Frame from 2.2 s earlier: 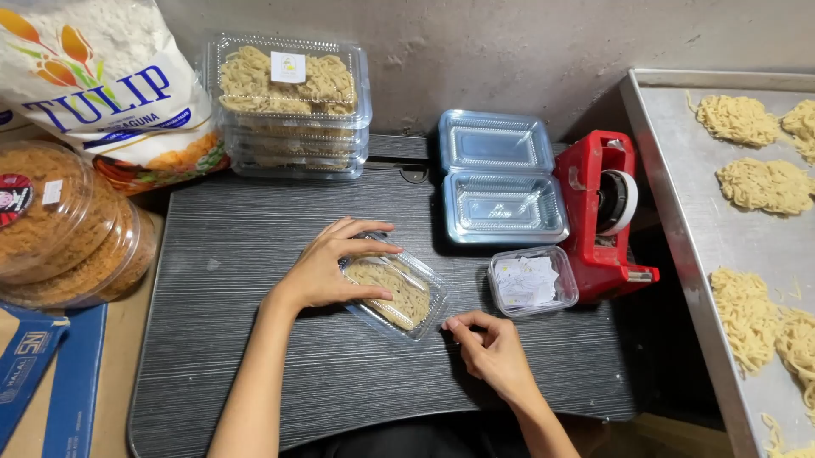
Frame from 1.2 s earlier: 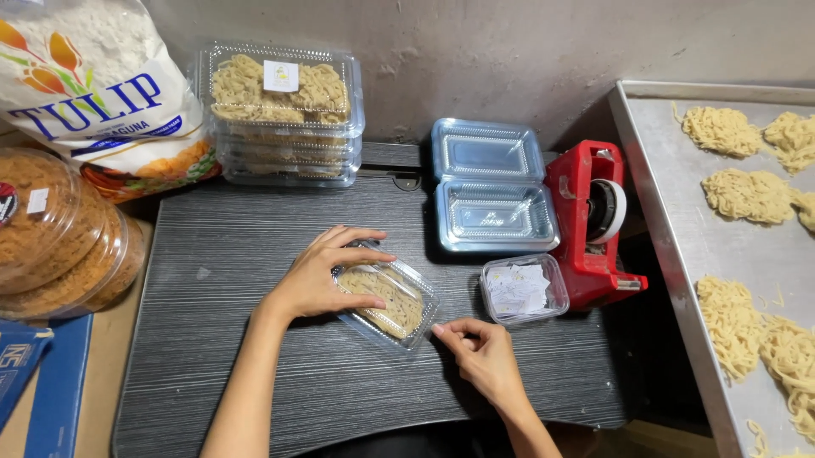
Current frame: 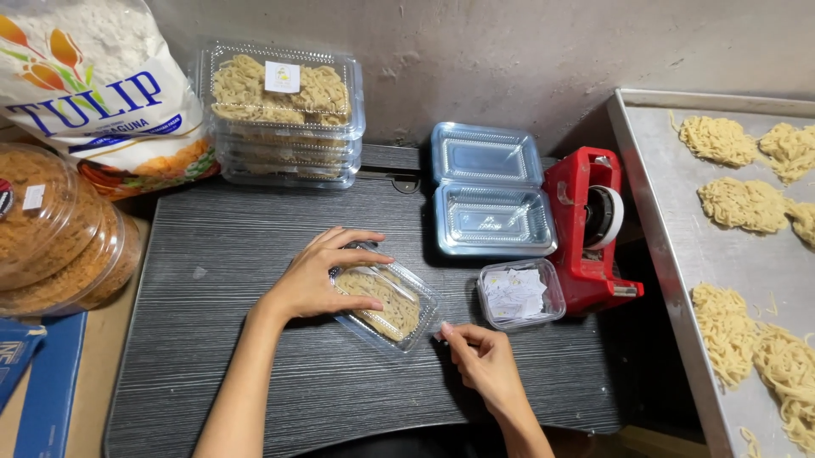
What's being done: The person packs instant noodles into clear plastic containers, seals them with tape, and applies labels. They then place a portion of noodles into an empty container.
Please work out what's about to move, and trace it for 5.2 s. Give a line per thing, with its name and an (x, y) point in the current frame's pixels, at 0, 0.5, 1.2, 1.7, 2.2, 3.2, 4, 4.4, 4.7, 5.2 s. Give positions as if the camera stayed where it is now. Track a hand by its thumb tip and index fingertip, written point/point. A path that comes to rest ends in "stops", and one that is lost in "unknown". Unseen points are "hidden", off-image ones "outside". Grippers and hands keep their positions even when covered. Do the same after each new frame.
small clear noodle container: (379, 303) (380, 302) (381, 303) (376, 299) (380, 307) (391, 313) (396, 288) (394, 281) stops
left hand: (380, 307)/(393, 265) (379, 308)/(392, 264) (381, 304)/(391, 267) (335, 249)/(372, 244) (336, 247)/(365, 249) (367, 276)/(385, 236) (378, 275)/(381, 250) (372, 264)/(380, 250) (380, 294)/(385, 257) (383, 293)/(387, 257)
right hand: (442, 326)/(435, 343) (456, 316)/(437, 341) (431, 324)/(425, 337) (431, 340)/(450, 369) (439, 336)/(453, 368) (429, 355)/(437, 305) (426, 336)/(437, 299) (489, 342)/(492, 329) (629, 299)/(637, 285) (621, 279)/(624, 290)

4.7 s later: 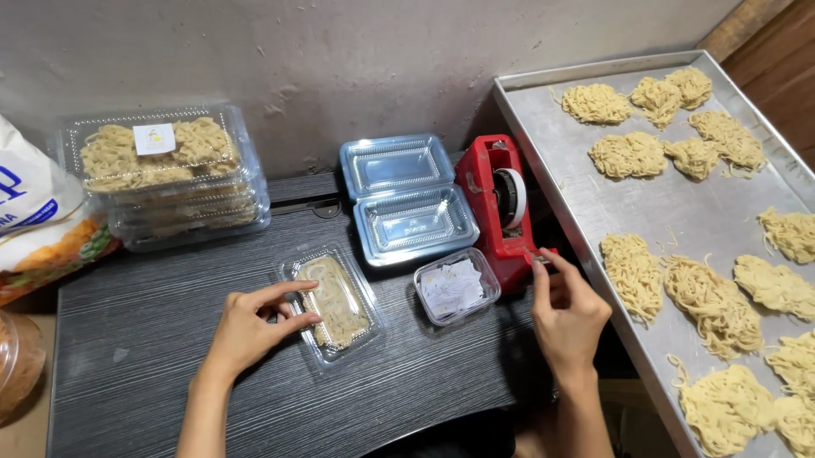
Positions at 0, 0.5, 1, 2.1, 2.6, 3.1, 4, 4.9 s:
piece of clear tape: hidden hidden hidden hidden (546, 259) (545, 266) (544, 264) (547, 279)
right hand: (539, 266)/(543, 251) (535, 249)/(541, 257) (534, 246)/(541, 253) (549, 249)/(553, 230) (550, 259)/(556, 259) (550, 270)/(542, 267) (546, 268)/(542, 268) (555, 284)/(550, 285)

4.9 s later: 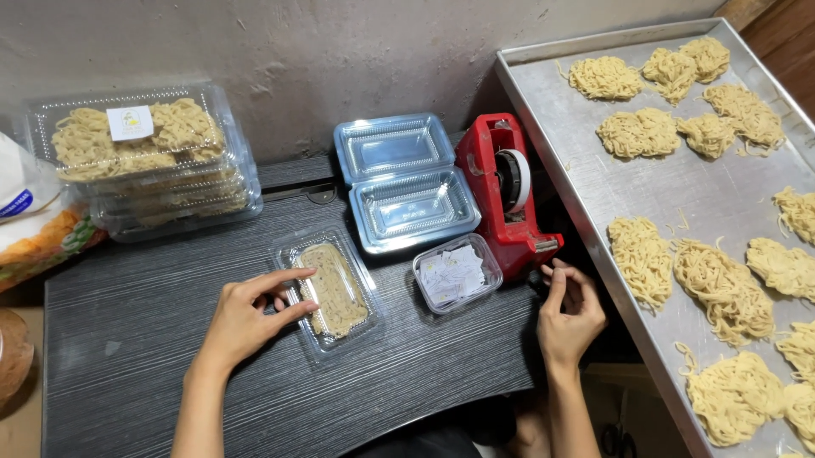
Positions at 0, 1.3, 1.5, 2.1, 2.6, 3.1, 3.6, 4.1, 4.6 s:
small clear noodle container: (329, 291) (299, 301) (299, 302) (297, 298) (297, 299) (299, 298) (302, 299) (311, 306) (312, 307)
piece of clear tape: (551, 266) (365, 331) (364, 332) (364, 329) (371, 333) (365, 332) (367, 323) hidden hidden
left hand: (315, 310)/(311, 273) (356, 325)/(356, 287) (356, 325)/(356, 287) (357, 323)/(358, 287) (355, 323)/(357, 287) (355, 322)/(357, 287) (357, 325)/(358, 288) (326, 302)/(315, 276) (290, 298)/(284, 283)
right hand: (560, 272)/(555, 272) (372, 337)/(365, 343) (371, 336)/(365, 341) (365, 330)/(368, 336) (378, 329)/(385, 337) (376, 325)/(363, 341) (368, 322)/(372, 337) (358, 350)/(364, 360) (346, 343)/(346, 346)

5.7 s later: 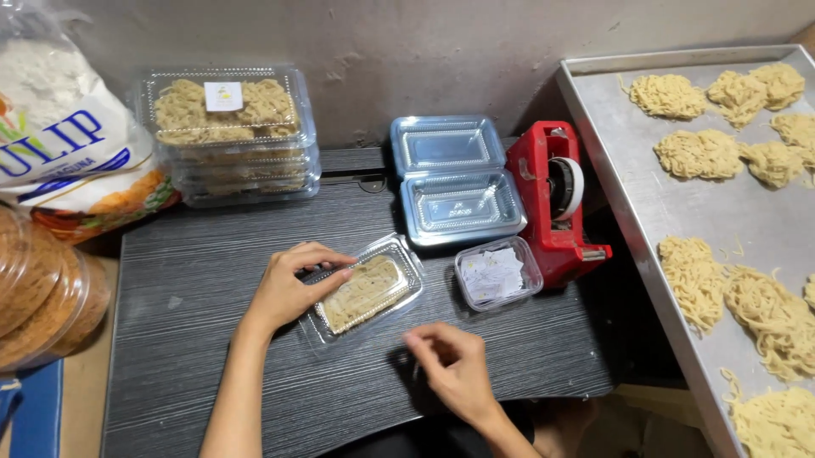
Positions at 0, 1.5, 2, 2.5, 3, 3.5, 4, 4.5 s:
right hand: (408, 338)/(404, 343) (594, 246)/(596, 242) (595, 251)/(607, 245) (599, 267)/(608, 269) (602, 274)/(595, 274) (585, 270)/(586, 269) (592, 267)/(593, 268) (594, 265)/(593, 270)

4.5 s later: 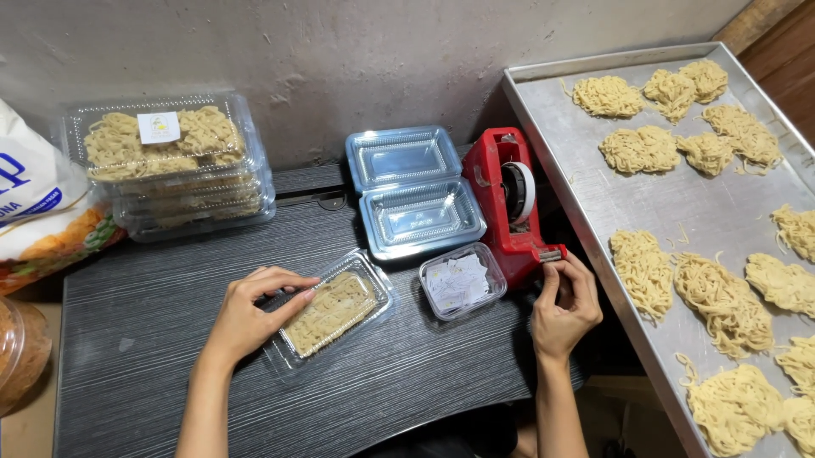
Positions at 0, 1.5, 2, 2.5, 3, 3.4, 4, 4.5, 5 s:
piece of clear tape: (551, 260) (352, 346) (352, 348) (350, 348) (349, 350) (352, 353) (352, 351) (351, 346) (350, 344)
right hand: (552, 261)/(552, 265) (358, 352)/(350, 354) (358, 351)/(350, 352) (360, 351)/(347, 352) (358, 357)/(347, 355) (356, 357)/(353, 365) (356, 352)/(348, 356) (353, 348)/(354, 362) (352, 346)/(354, 358)

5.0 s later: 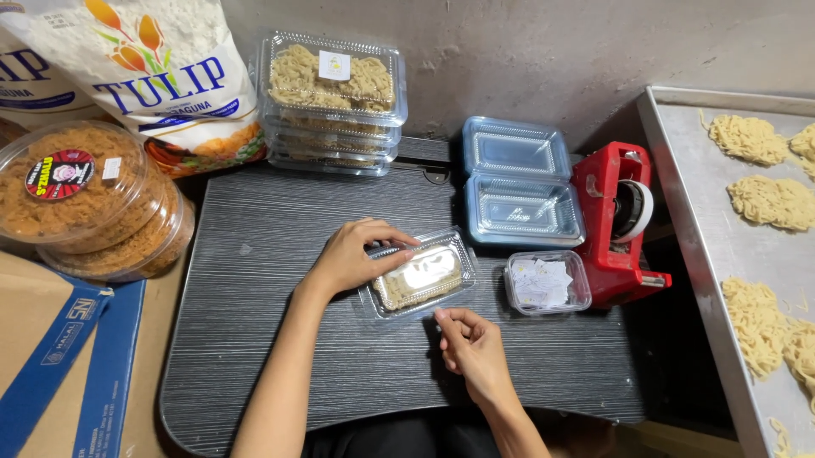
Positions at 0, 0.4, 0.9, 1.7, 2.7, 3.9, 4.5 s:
small clear noodle container: (418, 276) (416, 276) (415, 276) (415, 275) (414, 281) (432, 287) (432, 289)
small white paper label: hidden hidden hidden hidden hidden (545, 285) (478, 301)
left hand: (410, 257)/(417, 246) (410, 257)/(417, 247) (411, 257)/(416, 247) (407, 256)/(416, 244) (406, 252)/(407, 249) (422, 247)/(404, 259) (423, 249)/(411, 261)
right hand: (437, 311)/(434, 323) (432, 311)/(429, 325) (430, 306)/(427, 330) (443, 303)/(427, 319) (450, 312)/(475, 282) (555, 292)/(557, 285) (484, 287)/(470, 282)

